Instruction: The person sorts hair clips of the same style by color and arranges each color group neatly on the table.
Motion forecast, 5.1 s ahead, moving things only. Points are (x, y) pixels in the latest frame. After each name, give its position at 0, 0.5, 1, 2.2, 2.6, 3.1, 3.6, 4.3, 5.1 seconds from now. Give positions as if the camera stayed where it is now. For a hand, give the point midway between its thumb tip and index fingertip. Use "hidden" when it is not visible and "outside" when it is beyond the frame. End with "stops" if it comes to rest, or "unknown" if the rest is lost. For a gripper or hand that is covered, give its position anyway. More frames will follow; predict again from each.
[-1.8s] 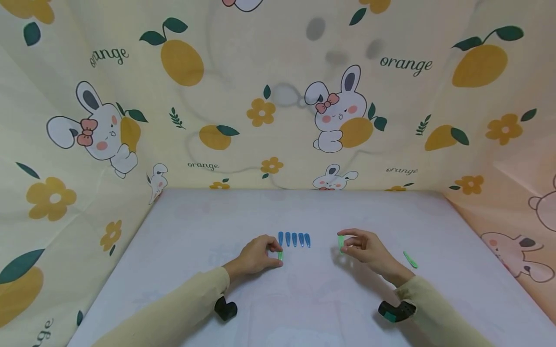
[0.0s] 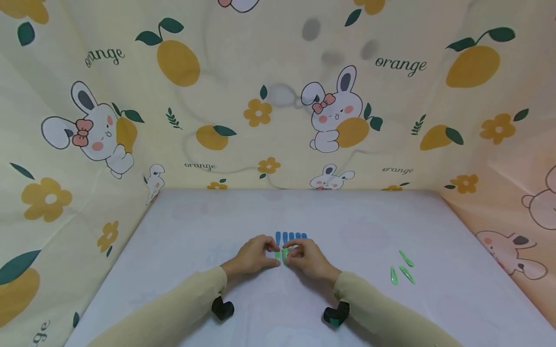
right hand: (290, 253) (289, 255) (289, 256) (309, 250) (326, 249) (353, 247) (378, 248) (405, 252) (416, 268)

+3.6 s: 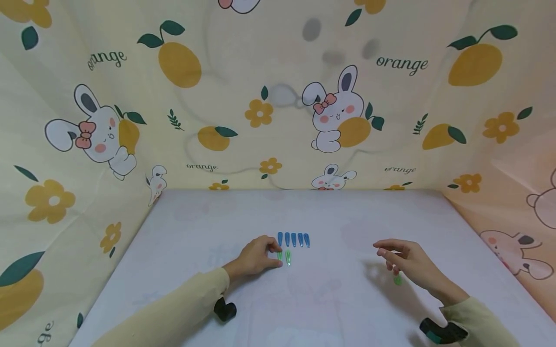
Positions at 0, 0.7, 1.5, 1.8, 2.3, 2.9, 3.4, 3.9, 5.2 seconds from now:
green snap hair clip: (410, 275) (410, 275) (410, 275) (410, 273) (407, 272) (404, 263) (391, 256) (365, 249) (320, 248)
right hand: (381, 248) (408, 252) (419, 268) (415, 270) (410, 270) (407, 261) (394, 252) (368, 246) (323, 244)

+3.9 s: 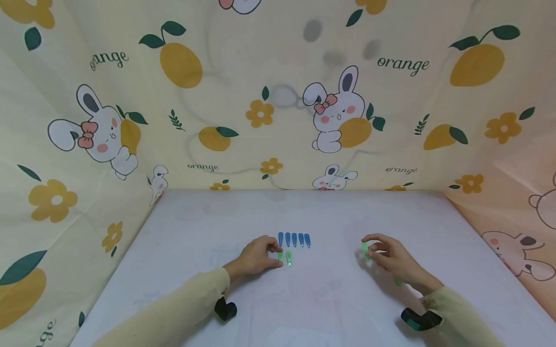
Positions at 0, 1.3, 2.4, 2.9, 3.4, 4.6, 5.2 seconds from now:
green snap hair clip: (366, 250) (320, 248) (296, 256) stops
right hand: (369, 247) (324, 245) (302, 253) (301, 254) (300, 254) (303, 249) (319, 250)

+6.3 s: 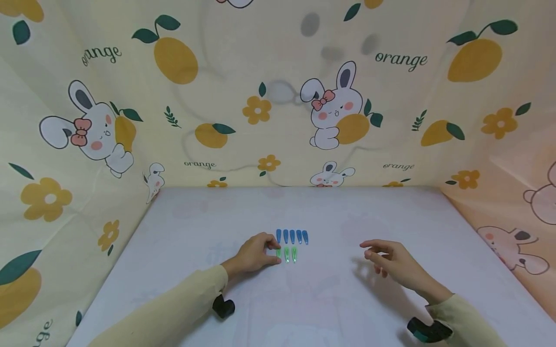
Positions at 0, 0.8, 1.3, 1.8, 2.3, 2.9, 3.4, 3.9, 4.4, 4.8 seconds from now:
green snap hair clip: (394, 271) (394, 271) (394, 271) (390, 270) (386, 266) (377, 257) (356, 253) (329, 249) (308, 252) (300, 252)
right hand: (366, 248) (403, 259) (399, 269) (394, 271) (390, 262) (379, 251) (359, 250) (334, 246) (313, 249) (305, 250)

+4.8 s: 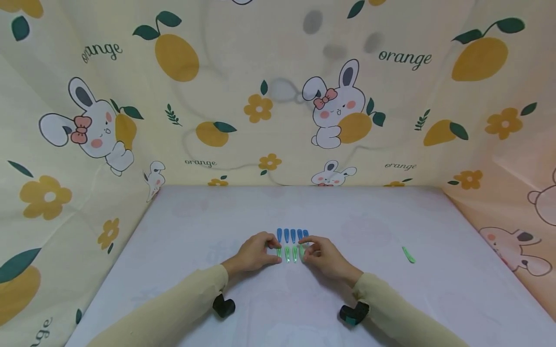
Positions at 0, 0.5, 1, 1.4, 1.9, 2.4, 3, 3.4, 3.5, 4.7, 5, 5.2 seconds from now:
right hand: (306, 250) (308, 253) (307, 253) (307, 253) (307, 251) (312, 250) (336, 249) (360, 247) (363, 247) (413, 255) stops

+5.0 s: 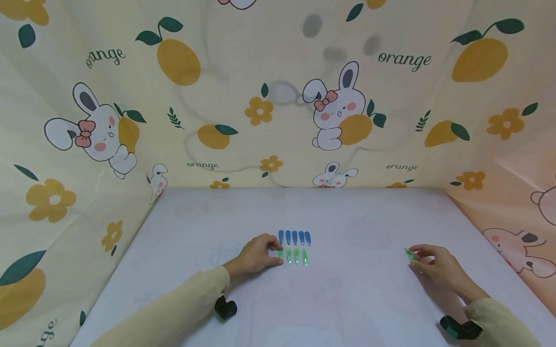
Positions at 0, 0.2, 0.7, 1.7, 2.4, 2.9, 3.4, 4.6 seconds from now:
green snap hair clip: (410, 255) (410, 255) (409, 253) (410, 249) (394, 248) (375, 251) (357, 251) (321, 253)
right hand: (416, 257) (415, 256) (415, 253) (414, 246) (396, 247) (379, 248) (360, 248) (326, 252)

